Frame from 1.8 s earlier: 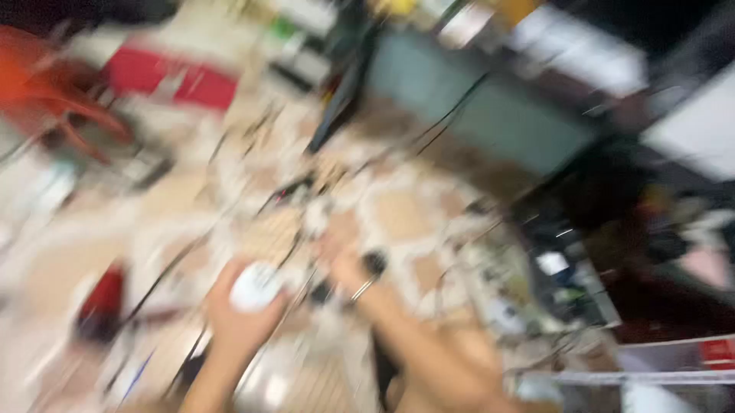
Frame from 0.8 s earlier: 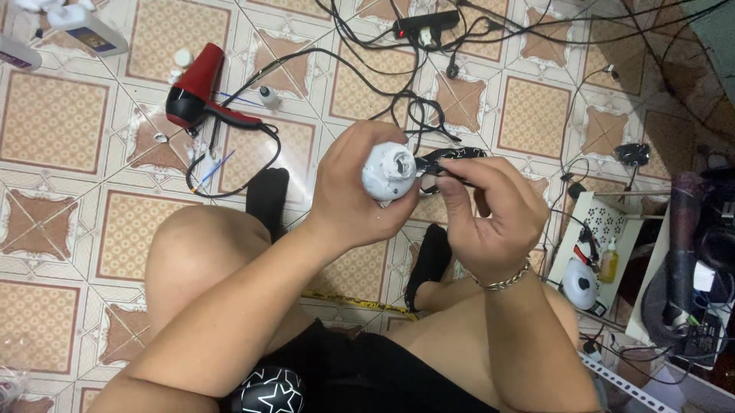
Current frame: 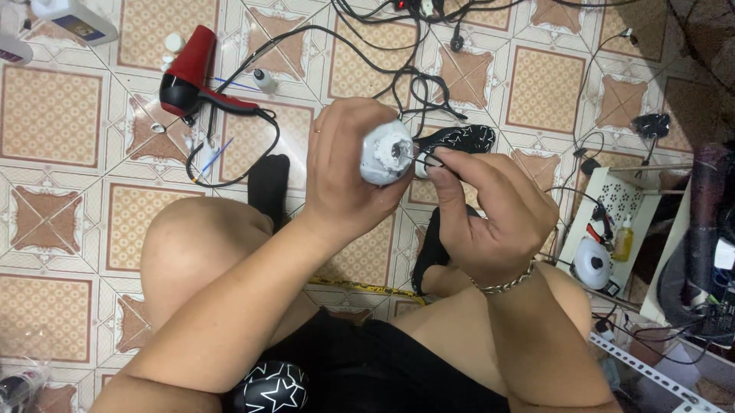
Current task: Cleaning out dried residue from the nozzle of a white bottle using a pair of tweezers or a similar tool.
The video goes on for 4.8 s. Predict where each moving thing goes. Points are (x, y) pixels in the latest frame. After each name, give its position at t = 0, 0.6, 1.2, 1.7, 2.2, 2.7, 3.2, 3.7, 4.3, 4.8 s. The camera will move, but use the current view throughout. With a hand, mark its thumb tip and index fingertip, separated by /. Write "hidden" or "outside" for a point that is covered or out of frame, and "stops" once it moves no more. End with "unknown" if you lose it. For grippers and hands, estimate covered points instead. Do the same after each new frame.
white plastic bottle: (386, 154) (389, 145) (387, 158) (392, 171) (394, 180) (383, 152) (387, 153) (388, 163) (389, 177) (386, 168)
black tweezers: (436, 157) (447, 168) (446, 173) (427, 168) (427, 174) (442, 155) (437, 155) (423, 159) (423, 168) (523, 153)
left hand: (407, 159)/(388, 111) (403, 148)/(377, 105) (412, 157)/(385, 118) (416, 177)/(396, 135) (413, 190)/(406, 148) (411, 159)/(384, 117) (410, 158)/(386, 113) (413, 164)/(391, 126) (414, 192)/(397, 150) (415, 181)/(400, 143)
right hand: (433, 159)/(447, 150) (431, 164)/(439, 145) (426, 170)/(439, 155) (425, 164)/(440, 158) (430, 161)/(438, 160) (439, 153)/(454, 141) (434, 150)/(447, 143) (433, 155)/(439, 152) (441, 161)/(439, 155) (498, 145)/(514, 128)

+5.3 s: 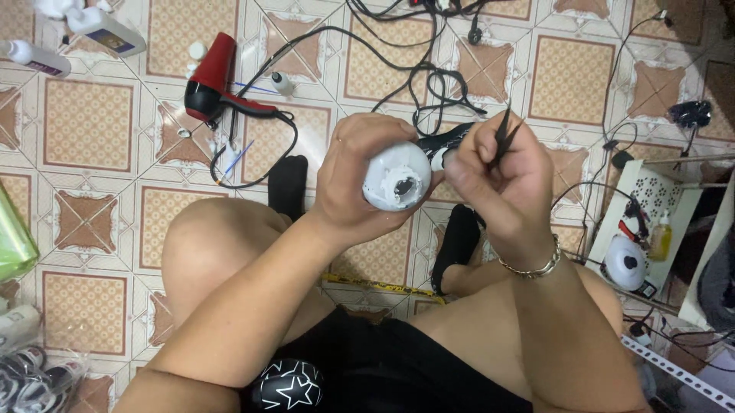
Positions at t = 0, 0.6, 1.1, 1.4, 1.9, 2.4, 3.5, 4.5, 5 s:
white plastic bottle: (394, 174) (370, 158) (377, 149) (424, 174) (358, 138) (342, 130) (400, 172) (343, 138) (374, 162)
black tweezers: (502, 138) (544, 198) (495, 233) (520, 246) (514, 237) (457, 233) (531, 213) (439, 183) (421, 177)
left hand: (440, 176)/(402, 132) (425, 178)/(413, 145) (424, 168)/(413, 126) (436, 204)/(441, 123) (403, 145)/(395, 122) (390, 136)/(386, 111) (435, 185)/(401, 143) (380, 147)/(374, 130) (389, 168)/(376, 135)
right hand: (455, 167)/(486, 157) (457, 192)/(508, 202) (415, 191)/(472, 219) (431, 192)/(494, 224) (430, 198)/(482, 212) (413, 186)/(446, 190) (422, 181)/(487, 194) (438, 188)/(444, 172) (442, 164)/(429, 159)

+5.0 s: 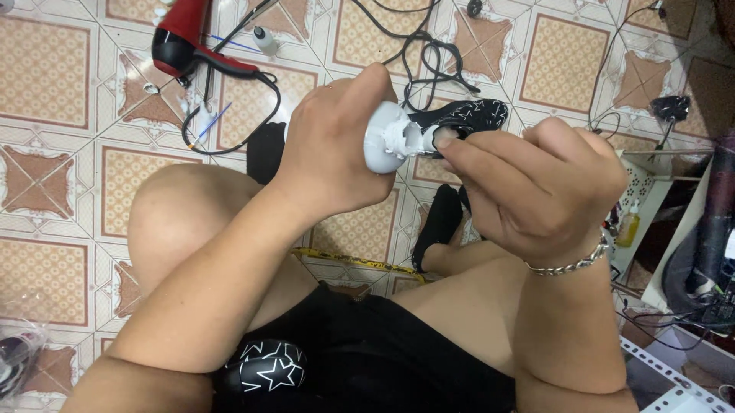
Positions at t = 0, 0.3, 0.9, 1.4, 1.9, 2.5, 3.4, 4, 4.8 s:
white plastic bottle: (379, 138) (389, 157) (375, 195) (376, 186) (387, 145) (335, 111) (390, 158) (397, 170) (402, 171)
black tweezers: (434, 155) (434, 160) hidden hidden (427, 148) (474, 156) (572, 173) (469, 207) (475, 191)
left hand: (393, 146)/(384, 107) (391, 176)/(395, 134) (388, 231)/(413, 179) (391, 216)/(407, 164) (388, 166)/(382, 121) (387, 124)/(377, 77) (402, 200)/(408, 142) (415, 192)/(417, 152) (405, 210)/(419, 154)
right hand: (458, 141)/(445, 135) (440, 155)/(453, 157) (445, 155)/(448, 163) (444, 149)/(450, 154) (448, 135)/(448, 150) (428, 144)/(434, 148) (492, 186)/(530, 135) (429, 168)/(446, 174) (423, 191)/(445, 170)

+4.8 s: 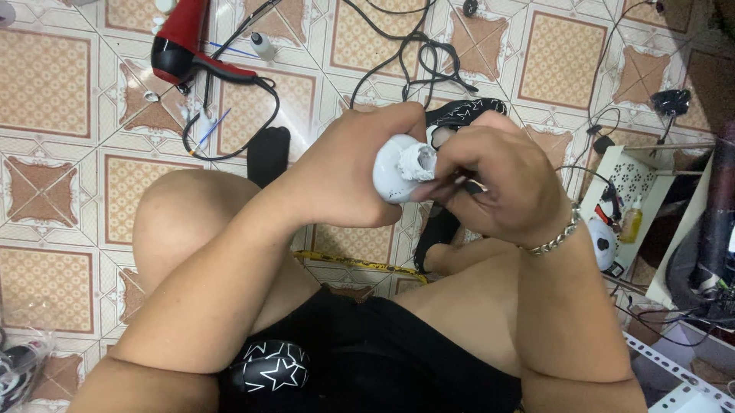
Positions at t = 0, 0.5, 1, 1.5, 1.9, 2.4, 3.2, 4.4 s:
white plastic bottle: (397, 170) (393, 163) (393, 161) (391, 153) (387, 145) (390, 163) (384, 165) (392, 191)
black tweezers: (469, 187) (485, 190) (466, 194) (440, 179) (432, 163) (479, 210) (455, 196) (440, 193)
left hand: (401, 207)/(413, 152) (407, 184)/(409, 142) (394, 184)/(405, 137) (403, 173)/(398, 128) (401, 165)/(389, 120) (412, 174)/(404, 137) (407, 171)/(397, 136) (401, 229)/(412, 184)
right hand: (418, 189)/(438, 166) (426, 171)/(439, 161) (426, 164)/(443, 164) (424, 155)/(430, 141) (437, 152)/(431, 129) (417, 166)/(439, 161) (412, 168)/(434, 163) (479, 174)/(463, 182)

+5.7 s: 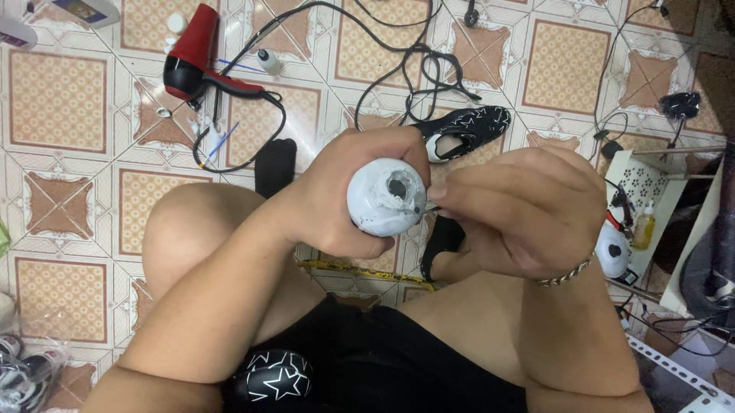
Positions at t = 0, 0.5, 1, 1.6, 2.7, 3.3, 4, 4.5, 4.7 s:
white plastic bottle: (385, 197) (385, 201) (383, 202) (384, 235) (391, 175) (397, 180) (339, 135) (396, 133) (433, 121)
black tweezers: (431, 208) (427, 206) (420, 200) hidden (476, 182) (464, 171) (453, 162) (441, 156) hidden
left hand: (393, 239)/(408, 194) (384, 246)/(409, 199) (381, 250)/(405, 200) (362, 279)/(421, 246) (404, 214)/(413, 164) (409, 219)/(415, 170) (366, 165)/(322, 70) (409, 174)/(419, 77) (439, 170)/(432, 28)
right hand: (419, 223)/(439, 191) (414, 248)/(442, 184) (439, 192)/(432, 198) (458, 228)/(436, 232) (430, 168)/(433, 157) (434, 166)/(434, 163) (429, 171)/(434, 161) (384, 215)/(406, 105) (383, 176)/(424, 116)

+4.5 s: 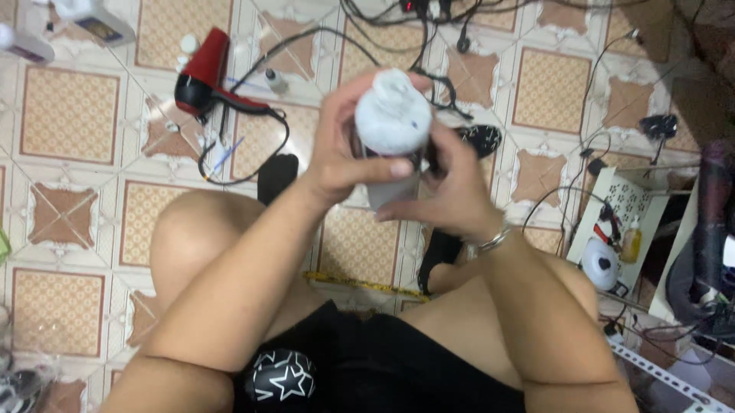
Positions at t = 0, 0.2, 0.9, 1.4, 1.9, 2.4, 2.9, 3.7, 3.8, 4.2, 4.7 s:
white plastic bottle: (393, 138) (425, 127) (439, 144) (440, 144) (434, 144) (431, 145) (433, 146) (436, 146) (437, 140) (434, 152) (433, 153)
left hand: (405, 172)/(412, 89) (431, 165)/(423, 47) (430, 124)/(448, 93) (427, 138)/(455, 109) (417, 132)/(443, 115) (418, 126)/(429, 97) (414, 128)/(430, 103) (395, 133)/(426, 110) (396, 132)/(424, 96) (411, 131)/(427, 113) (410, 140)/(427, 115)
right hand: (382, 212)/(401, 114) (380, 180)/(417, 126) (400, 159)/(454, 138) (406, 161)/(460, 139) (407, 164)/(458, 137) (395, 184)/(440, 129) (401, 175)/(449, 126) (398, 183)/(439, 124) (400, 184)/(437, 117) (403, 186)/(444, 133) (408, 182)/(447, 136)

